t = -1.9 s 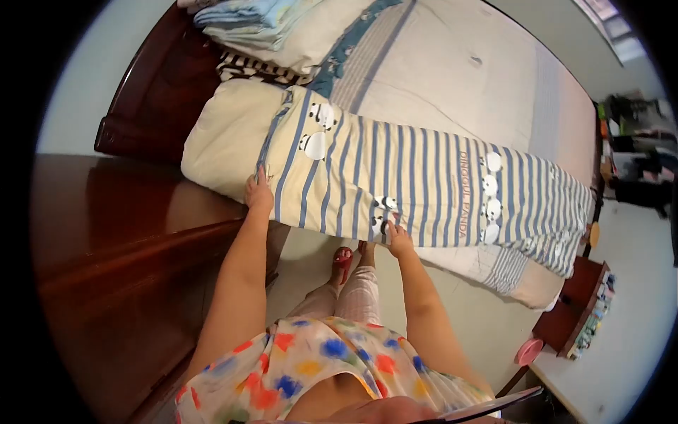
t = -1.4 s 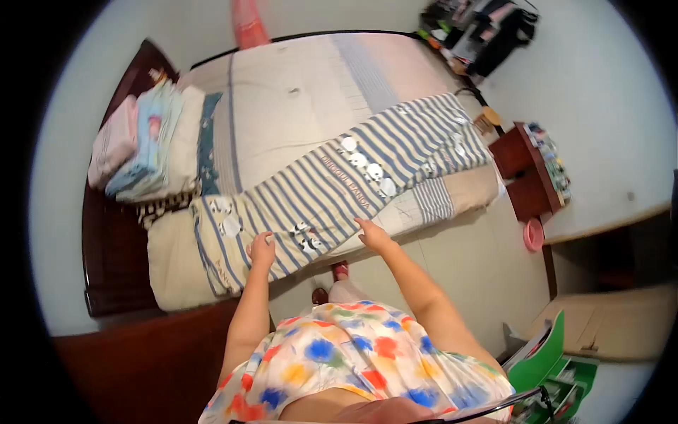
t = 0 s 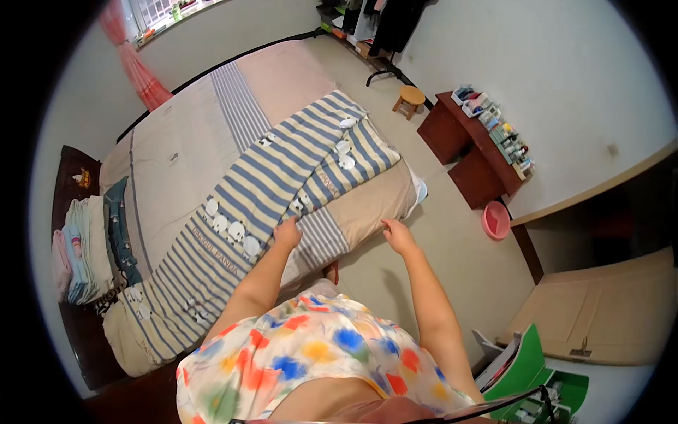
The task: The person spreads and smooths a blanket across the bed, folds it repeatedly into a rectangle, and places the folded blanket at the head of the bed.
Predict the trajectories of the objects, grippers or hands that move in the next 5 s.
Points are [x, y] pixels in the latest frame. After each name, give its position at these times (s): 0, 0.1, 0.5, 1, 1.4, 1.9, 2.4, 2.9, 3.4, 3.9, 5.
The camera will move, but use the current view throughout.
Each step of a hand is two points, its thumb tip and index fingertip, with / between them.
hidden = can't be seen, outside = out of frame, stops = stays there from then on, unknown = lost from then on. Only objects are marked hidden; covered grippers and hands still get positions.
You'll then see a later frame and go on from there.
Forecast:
blue and cream striped panda blanket: [244, 217] [244, 217] [244, 217] [263, 216] [259, 228] [254, 228] [260, 218] [261, 204] [265, 221] [248, 233] [249, 238]
left hand: [299, 233]/[295, 218] [305, 221]/[300, 207] [316, 179]/[305, 162] [316, 174]/[305, 155] [298, 168]/[293, 154] [305, 157]/[293, 155] [293, 144]/[289, 140] [297, 149]/[296, 143] [323, 206]/[316, 191] [283, 226]/[272, 217] [253, 225]/[250, 215]
right hand: [385, 232]/[383, 221] [391, 216]/[388, 205] [382, 174]/[378, 161] [341, 148]/[331, 136] [328, 147]/[318, 134] [308, 141]/[312, 140] [317, 126]/[316, 126] [358, 95]/[357, 95] [391, 162]/[387, 159] [344, 187]/[336, 176] [346, 188]/[334, 178]

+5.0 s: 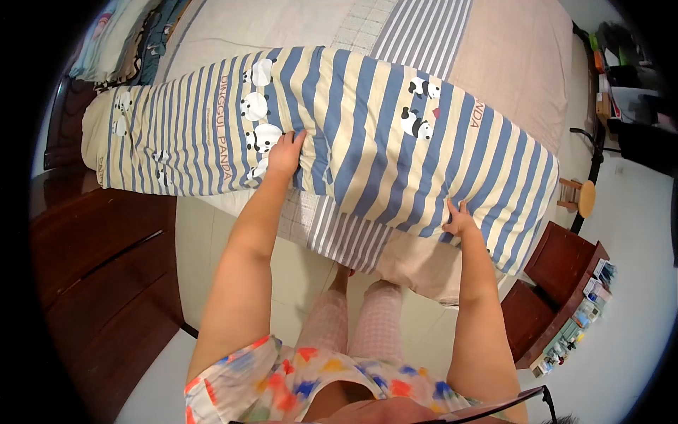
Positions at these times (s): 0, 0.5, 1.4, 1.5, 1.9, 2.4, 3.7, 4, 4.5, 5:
blue and cream striped panda blanket: [302, 122] [308, 132] [380, 138] [380, 138] [399, 136] [377, 132] [308, 128] [264, 125] [256, 124] [272, 130]
left hand: [295, 148]/[303, 131] [261, 183]/[268, 164] [438, 220]/[447, 179] [437, 220]/[446, 179] unknown
right hand: [444, 229]/[448, 198] [444, 230]/[449, 199] [512, 227]/[523, 221] [522, 237]/[535, 237] [515, 239]/[521, 245] [523, 248]/[531, 248] [503, 114]/[542, 92] [322, 64]/[348, 20] [305, 110]/[312, 79] [351, 148]/[376, 122]

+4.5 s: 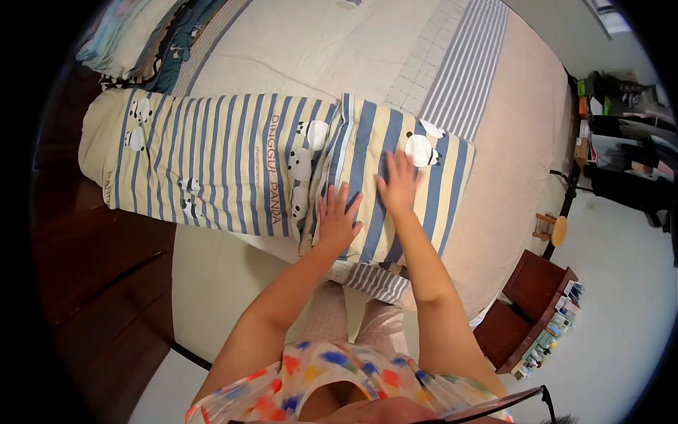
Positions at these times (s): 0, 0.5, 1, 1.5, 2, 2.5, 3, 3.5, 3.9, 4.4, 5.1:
blue and cream striped panda blanket: [307, 170] [311, 172] [279, 159] [279, 159] [279, 159] [136, 146] [153, 131] [157, 159] [137, 185] [140, 181] [298, 174]
left hand: [357, 225]/[356, 193] [357, 215]/[348, 185] [277, 266]/[270, 246] [157, 289]/[141, 275] [101, 271]/[89, 258] [100, 191]/[91, 177] [115, 172]/[122, 167] [116, 173]/[126, 158] [106, 124]/[108, 111] [88, 122]/[92, 109] [272, 138]/[268, 105]
right hand: [378, 178]/[391, 153] [398, 206]/[417, 184] [405, 236]/[419, 210] [280, 207]/[286, 179] [141, 235]/[149, 209] [122, 181]/[133, 164] [116, 158]/[134, 142] [127, 167]/[138, 150] [87, 206]/[87, 172] [83, 205]/[83, 168] [271, 215]/[298, 199]

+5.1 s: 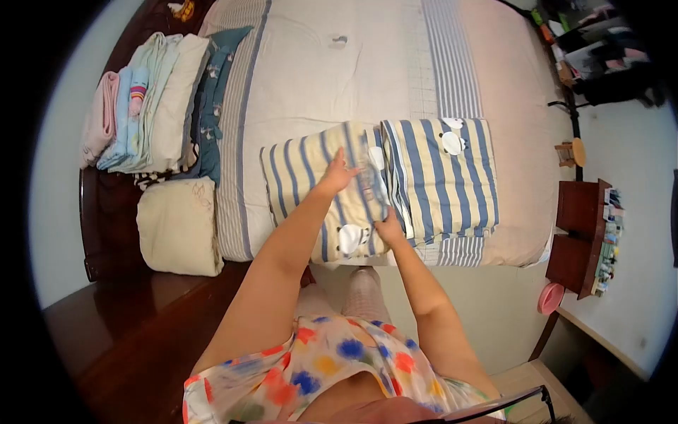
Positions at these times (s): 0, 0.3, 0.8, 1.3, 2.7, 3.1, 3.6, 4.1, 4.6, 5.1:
blue and cream striped panda blanket: [383, 189] [385, 182] [369, 183] [364, 185] [483, 167] [470, 163] [458, 165] [455, 170] [455, 180] [480, 210]
left hand: [354, 170]/[337, 148] [309, 216]/[287, 193] [312, 223]/[286, 207] [288, 211]/[274, 205] [494, 193]/[488, 162] [457, 164]/[431, 140] [443, 161]/[416, 141] [416, 167]/[390, 167] [398, 182]/[395, 182] [414, 241]/[404, 238]
right hand: [376, 225]/[388, 208] [363, 202]/[368, 179] [342, 191]/[350, 170] [341, 191]/[352, 170] [521, 155]/[528, 142] [493, 156]/[504, 144] [482, 156]/[491, 145] [488, 161]/[489, 154] [496, 173]/[501, 160] [530, 189]/[531, 165]

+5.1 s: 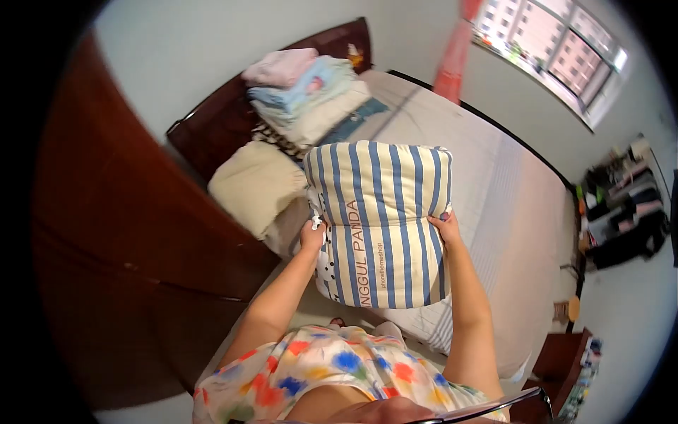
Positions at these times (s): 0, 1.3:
blue and cream striped panda blanket: [379, 223] [366, 221]
left hand: [323, 222]/[320, 222] [377, 247]/[356, 238]
right hand: [428, 218]/[436, 204] [375, 213]/[374, 195]

